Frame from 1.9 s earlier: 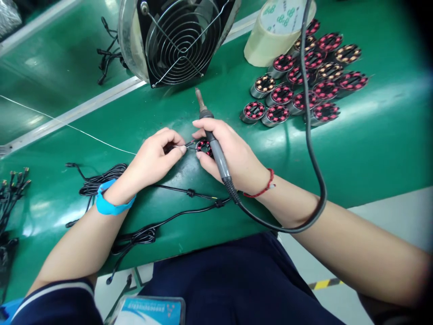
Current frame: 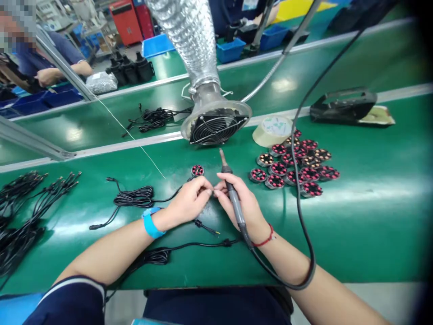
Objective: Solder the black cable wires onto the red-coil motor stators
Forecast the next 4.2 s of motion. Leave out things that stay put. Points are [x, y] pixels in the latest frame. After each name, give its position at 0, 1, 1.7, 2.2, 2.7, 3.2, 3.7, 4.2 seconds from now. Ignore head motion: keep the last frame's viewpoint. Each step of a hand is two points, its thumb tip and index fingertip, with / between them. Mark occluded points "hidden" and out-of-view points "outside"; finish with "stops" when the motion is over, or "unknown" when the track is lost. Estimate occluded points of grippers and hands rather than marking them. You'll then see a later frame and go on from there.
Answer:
soldering iron: [233, 196] [254, 184] [257, 191] [257, 190] [256, 190] [252, 211] [268, 194] [249, 198]
red-coil motor stator: [258, 175] [258, 175] [258, 175] [258, 175] [258, 175] [258, 175] [246, 182] [233, 189]
bunch of black cables: [152, 119] [147, 125] [72, 122] outside [45, 227] hidden hidden hidden
thin silver solder wire: [139, 144] [149, 143] [152, 150] [153, 151] [153, 153] [136, 158] [117, 144] [114, 147]
left hand: [210, 190]/[209, 194] [174, 117]/[169, 112] [20, 91]/[31, 94] outside [77, 193]/[76, 192] [216, 214]/[215, 202] [201, 196]/[202, 200] [204, 193]/[204, 196]
right hand: [216, 192]/[215, 176] [238, 181]/[237, 170] [236, 187]/[237, 175] unknown

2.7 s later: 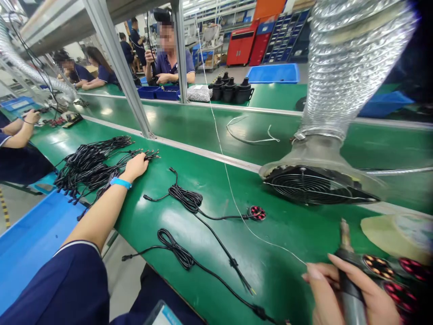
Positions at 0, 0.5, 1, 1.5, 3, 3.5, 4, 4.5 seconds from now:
soldering iron: [350, 289] [329, 307] [373, 311] [323, 287] [299, 281] [312, 284] [313, 287] [306, 290]
red-coil motor stator: [354, 273] [354, 273] [326, 266] [300, 260] [274, 260] [283, 260] [282, 260] [277, 260]
thin silver solder wire: [225, 167] [213, 165] [205, 145] [201, 146] [210, 162] [210, 160] [217, 158] [215, 159]
left hand: [146, 161]/[145, 160] [271, 269]/[274, 256] [252, 236]/[250, 240] [260, 237]/[257, 240] [273, 255]/[255, 251] [275, 260]/[261, 261] [275, 247]/[259, 247] [273, 244]/[257, 246]
right hand: [305, 262]/[320, 257] [295, 268]/[305, 256] [347, 273]/[343, 248] [316, 272]/[303, 246] [269, 266]/[279, 250] [273, 264]/[297, 250] [273, 266]/[297, 249] [273, 268]/[289, 248]

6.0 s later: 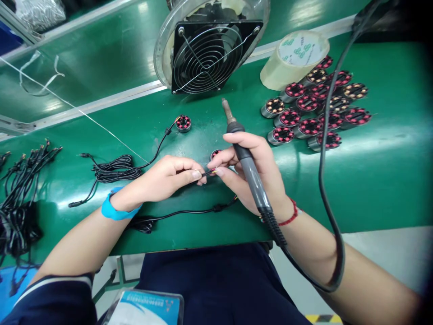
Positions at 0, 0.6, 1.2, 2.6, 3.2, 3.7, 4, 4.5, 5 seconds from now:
soldering iron: [248, 166] [251, 169] [247, 167] [282, 203] [280, 204] [265, 184] [235, 162] stops
thin silver solder wire: [87, 115] [87, 116] [91, 114] [110, 118] [112, 120] [109, 115] [105, 114] [94, 114] [97, 106]
left hand: [204, 174]/[205, 185] [206, 176]/[204, 185] [205, 168]/[198, 176] [197, 157]/[198, 164] [198, 157]/[198, 164] [198, 157]/[199, 163] [199, 157]/[200, 163] [198, 154]/[199, 161] [199, 155]/[199, 158]
right hand: [215, 170]/[224, 140] [213, 173]/[224, 143] [213, 174]/[224, 142] [235, 189]/[246, 179] [238, 188]/[248, 177] [230, 173]/[229, 146] [216, 160]/[202, 140] [212, 161]/[205, 137] [209, 159]/[211, 133]

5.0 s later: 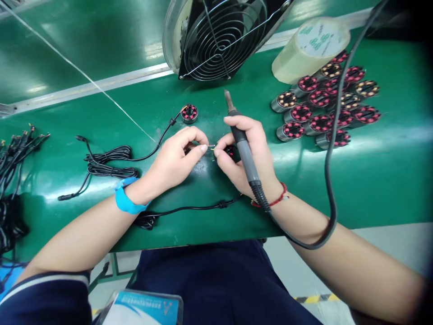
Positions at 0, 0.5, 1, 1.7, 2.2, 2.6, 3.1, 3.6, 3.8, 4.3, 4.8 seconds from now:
soldering iron: [246, 155] [243, 157] [239, 156] [305, 204] [304, 205] [306, 202] [263, 163] [236, 154] [234, 161] [247, 160] [258, 155]
red-coil motor stator: [228, 152] [229, 153] [226, 151] [225, 150] [225, 150] [225, 150] [223, 150] [222, 149] [222, 148] stops
thin silver solder wire: [91, 82] [116, 76] [95, 85] [106, 96] [112, 105] [109, 101] [100, 96] [90, 83] [91, 85] [108, 74] [105, 75]
left hand: [206, 148]/[206, 150] [201, 152]/[208, 158] [199, 154]/[203, 159] [199, 157]/[202, 162] [201, 154]/[202, 160] [201, 154]/[202, 160] [200, 153]/[203, 157] [206, 149]/[205, 154] [207, 150]/[205, 155] [211, 154]/[213, 158] [211, 153]/[213, 159]
right hand: [217, 152]/[224, 123] [215, 155]/[218, 127] [215, 153]/[211, 128] [246, 186]/[258, 174] [246, 186]/[256, 174] [249, 182]/[260, 168] [229, 152]/[219, 135] [222, 148]/[214, 128] [219, 154]/[210, 136] [220, 155]/[216, 131] [221, 153]/[222, 127]

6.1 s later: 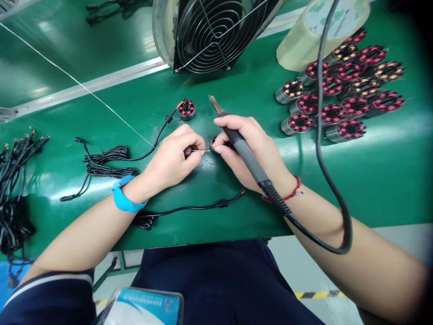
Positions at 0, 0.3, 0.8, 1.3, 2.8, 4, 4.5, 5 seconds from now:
soldering iron: [246, 153] [281, 159] [314, 197] [312, 198] [234, 155] [268, 146] [279, 150] [261, 141]
red-coil motor stator: [187, 109] [187, 109] [187, 109] [187, 109] [187, 109] [187, 109] [162, 100] [159, 57]
red-coil motor stator: [218, 143] [220, 145] [220, 145] [220, 145] [219, 148] [190, 131] [163, 113] [162, 73]
coiled black cable with two leads: [108, 162] [109, 162] [112, 161] [112, 161] [109, 162] [99, 163] [86, 164] [103, 93]
thin silver solder wire: [85, 88] [84, 93] [91, 101] [94, 101] [89, 125] [18, 68] [18, 68] hidden
left hand: [195, 152]/[202, 156] [196, 153]/[203, 157] [196, 153]/[200, 157] [195, 152]/[200, 156] [199, 146]/[194, 152] [183, 123]/[176, 106] [168, 117]/[161, 105] [180, 22]/[169, 11]
right hand: [215, 148]/[210, 125] [238, 140]/[233, 116] [253, 180]/[260, 168] [249, 179]/[259, 166] [217, 155]/[205, 130] [240, 136]/[242, 106] [244, 140]/[241, 115] [243, 129]/[235, 112]

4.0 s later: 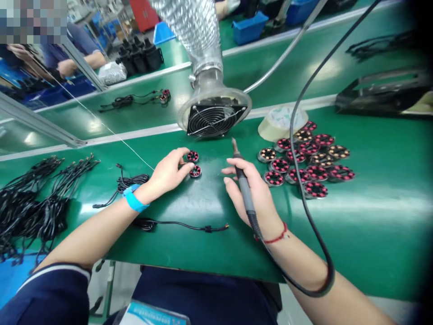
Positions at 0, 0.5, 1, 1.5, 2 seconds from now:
soldering iron: [245, 191] [248, 195] [241, 187] [234, 193] [242, 189]
red-coil motor stator: [193, 157] [180, 149] [183, 125] [186, 102] [174, 104]
red-coil motor stator: [196, 172] [180, 156] [183, 132] [187, 110] [168, 113]
coiled black cable with two leads: [132, 182] [125, 181] [146, 140] [158, 140] [121, 92]
left hand: [192, 165]/[189, 153] [183, 159]/[180, 150] [199, 106]/[194, 99] [159, 148]/[150, 148] [104, 79]/[105, 79]
right hand: [227, 181]/[227, 163] [227, 184]/[226, 168] [230, 177]/[225, 165] [221, 183]/[214, 171] [227, 178]/[221, 166]

